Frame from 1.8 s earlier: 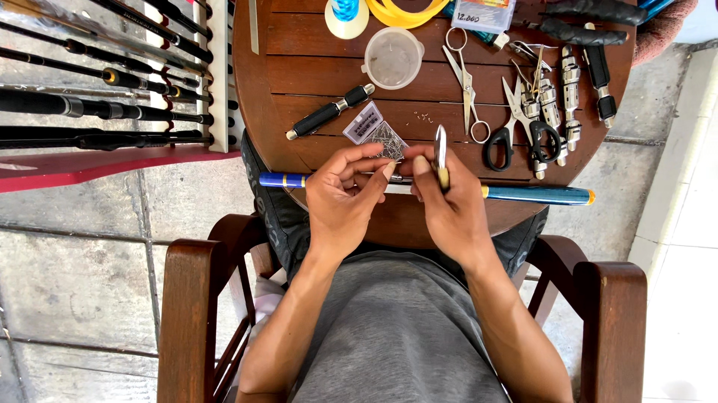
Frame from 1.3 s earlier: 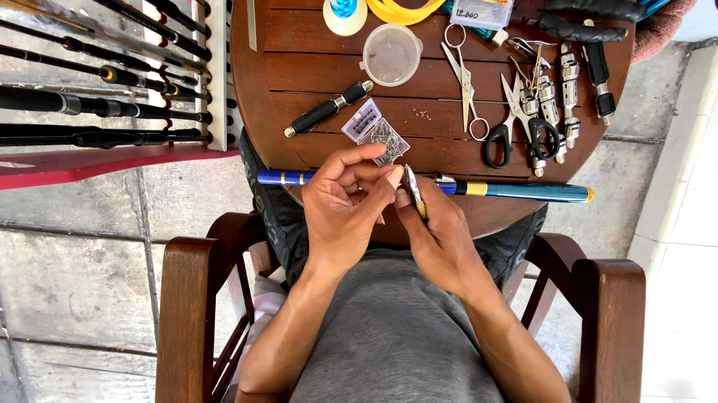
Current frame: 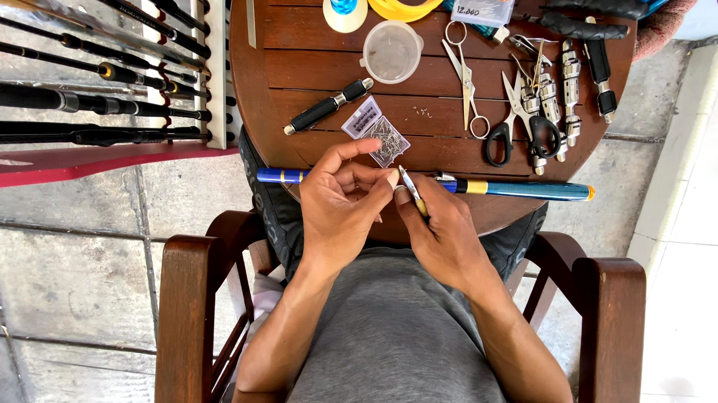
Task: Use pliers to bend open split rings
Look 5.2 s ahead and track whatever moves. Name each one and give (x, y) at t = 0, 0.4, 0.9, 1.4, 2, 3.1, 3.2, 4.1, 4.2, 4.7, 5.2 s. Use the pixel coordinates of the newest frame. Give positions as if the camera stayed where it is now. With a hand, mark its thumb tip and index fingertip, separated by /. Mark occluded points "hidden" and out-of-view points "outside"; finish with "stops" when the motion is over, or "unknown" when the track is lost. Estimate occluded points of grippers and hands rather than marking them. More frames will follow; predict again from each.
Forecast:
black-handled cutting pliers: (417, 199) (417, 200) (420, 201) (424, 202) (410, 195) (400, 182) (400, 179) (440, 183) (454, 182) stops
tiny metal ring fitting: (398, 168) (398, 169) (401, 170) (408, 167) (403, 161) (389, 147) (389, 142) (413, 126) hidden hidden hidden
left hand: (393, 181)/(380, 147) (392, 181)/(380, 147) (391, 183)/(382, 151) (402, 178)/(389, 147) (399, 167)/(402, 161) (387, 149)/(389, 147) (387, 144)/(390, 145) (407, 134)/(411, 126) (416, 123)/(417, 120) (409, 121)/(406, 111) (404, 128)/(408, 111)
right hand: (404, 193)/(390, 187) (401, 188)/(396, 204) (403, 187)/(402, 212) (391, 187)/(402, 219) (379, 194)/(391, 223) (370, 183)/(388, 200) (371, 181)/(389, 198) (428, 190)/(399, 189) (442, 189)/(413, 187) (447, 186)/(418, 182) (445, 183)/(418, 182)

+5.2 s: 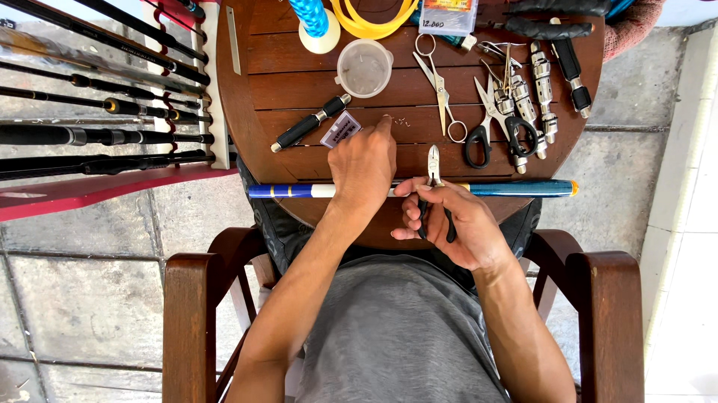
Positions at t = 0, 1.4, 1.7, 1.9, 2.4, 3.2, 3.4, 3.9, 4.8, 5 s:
black-handled cutting pliers: (434, 182) (423, 210) (422, 212) (427, 213) (438, 214) (432, 210) (431, 210) (428, 207) (416, 158) (407, 157)
right hand: (422, 188)/(398, 189) (409, 218)/(388, 216) (409, 220)/(387, 218) (415, 222)/(394, 221) (421, 220)/(399, 217) (416, 216)/(394, 213) (414, 215)/(392, 214) (413, 211)/(391, 212) (386, 163)/(379, 157) (377, 166)/(376, 153)

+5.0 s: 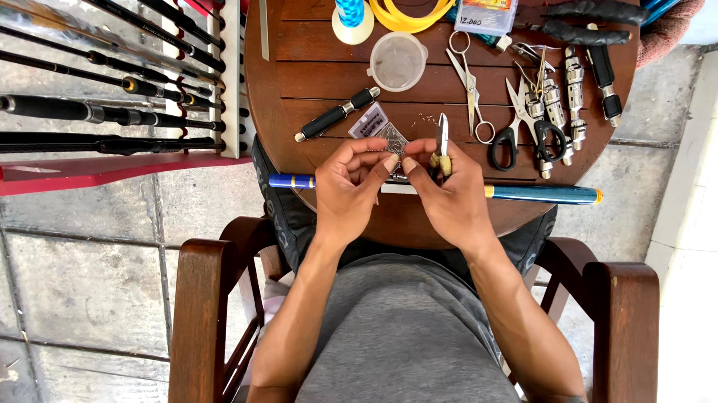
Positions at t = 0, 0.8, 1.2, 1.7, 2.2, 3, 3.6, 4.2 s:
black-handled cutting pliers: (441, 157) (452, 157) (453, 158) (419, 201) (418, 200) (420, 202) (425, 204) (427, 203)
tiny metal ring fitting: (399, 156) (404, 164) (405, 164) (405, 166) (403, 167) (403, 169) (405, 174) (408, 174)
left hand: (393, 161)/(386, 144) (397, 172)/(392, 150) (398, 172)/(391, 150) (399, 176)/(380, 157) (402, 178)/(382, 161) (402, 179)/(383, 163) stops
right hand: (409, 163)/(408, 150) (410, 167)/(414, 151) (417, 166)/(415, 152) (402, 193)/(386, 195) (403, 196)/(388, 196) (406, 198)/(393, 202) (409, 193)/(407, 210) (413, 190)/(411, 208)

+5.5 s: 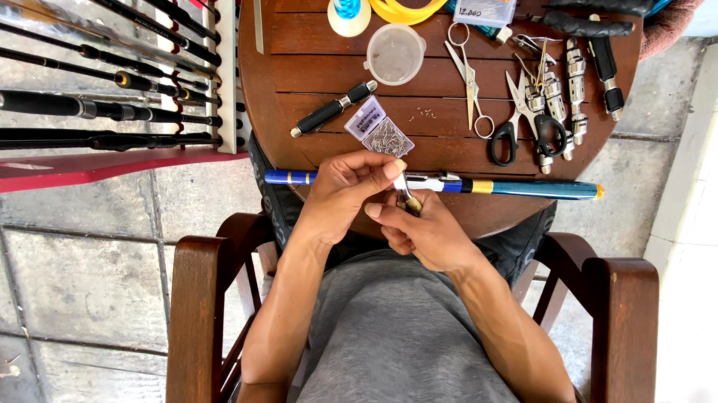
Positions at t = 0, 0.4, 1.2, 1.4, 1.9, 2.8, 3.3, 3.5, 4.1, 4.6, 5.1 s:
black-handled cutting pliers: (408, 199) (406, 185) (412, 182) (461, 177) (493, 178) (482, 178) (475, 179) (464, 178) (444, 153) (431, 155) (431, 157)
tiny metal ring fitting: (402, 165) (393, 147) (394, 132) (429, 117) hidden hidden hidden hidden hidden hidden hidden
left hand: (404, 171)/(404, 163) (395, 151)/(396, 148) (391, 135)/(397, 132) (423, 124)/(425, 125) (422, 122)/(422, 122) (383, 154)/(390, 125) (384, 149)/(395, 122) (384, 152)/(387, 125) (387, 148)/(377, 132) stops
right hand: (371, 205)/(392, 218) (372, 191)/(385, 202) (400, 181)/(376, 185) (446, 182)/(415, 176) (482, 181)/(445, 174) (469, 180)/(436, 176) (460, 180)/(430, 178) (450, 179)/(422, 179) (412, 153)/(408, 135) (407, 154)/(398, 133) (399, 152)/(400, 132)

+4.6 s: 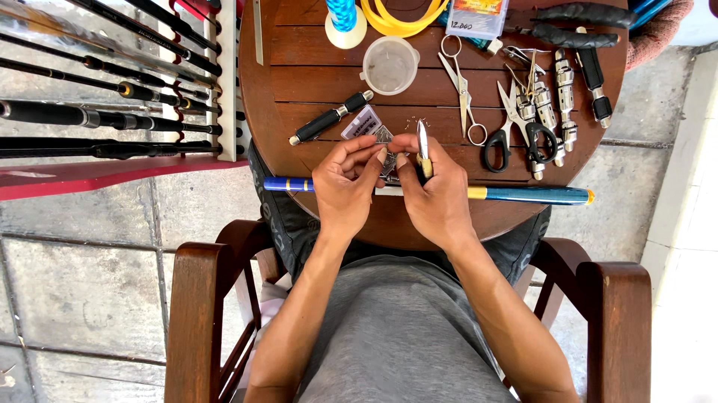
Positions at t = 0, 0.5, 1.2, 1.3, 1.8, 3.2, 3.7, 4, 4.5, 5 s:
black-handled cutting pliers: (425, 161) (425, 163) (434, 158) (437, 157) (418, 206) (414, 204) (415, 204) (415, 204) (422, 204) (423, 202)
tiny metal ring fitting: (387, 147) (387, 147) (391, 161) (392, 161) (401, 173) (395, 174) (397, 176) (395, 175) (402, 175) (409, 170)
left hand: (384, 154)/(376, 138) (381, 156)/(377, 140) (384, 166)/(381, 141) (384, 170)/(384, 145) (393, 183)/(376, 155) (392, 189)/(375, 154) (393, 188)/(376, 155) (391, 188)/(374, 156) (396, 188)/(380, 158) (403, 183)/(390, 159)
right hand: (401, 160)/(392, 140) (394, 158)/(395, 140) (397, 166)/(401, 136) (400, 166)/(404, 139) (401, 196)/(388, 185) (402, 202)/(389, 202) (402, 201)/(391, 203) (404, 201)/(397, 207) (410, 196)/(409, 212) (392, 196)/(400, 222)

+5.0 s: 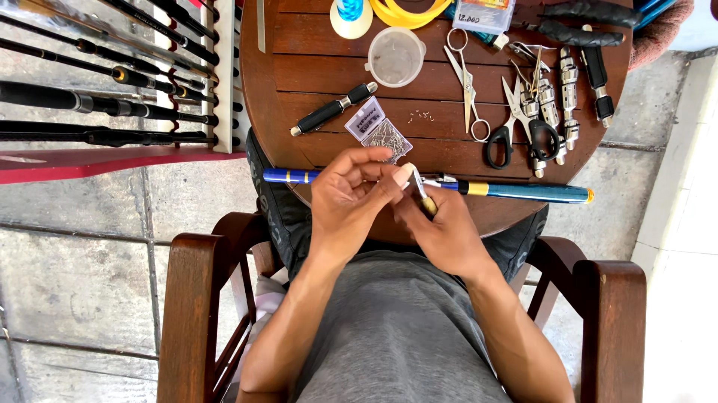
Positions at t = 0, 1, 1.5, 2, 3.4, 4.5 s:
black-handled cutting pliers: (425, 198) (405, 191) (402, 186) (406, 179) (401, 175) (406, 187)
tiny metal ring fitting: (412, 166) (397, 158) (392, 153) (395, 144) (386, 139) (375, 140)
left hand: (407, 178)/(393, 154) (401, 161)/(402, 158) (396, 160)/(398, 155) (393, 145)/(397, 143) (382, 143)/(377, 132) (375, 146)/(372, 135)
right hand: (394, 191)/(402, 217) (369, 201)/(395, 212) (368, 194)/(389, 206) (376, 179)/(390, 193) (384, 176)/(385, 196) (390, 186)/(378, 197)

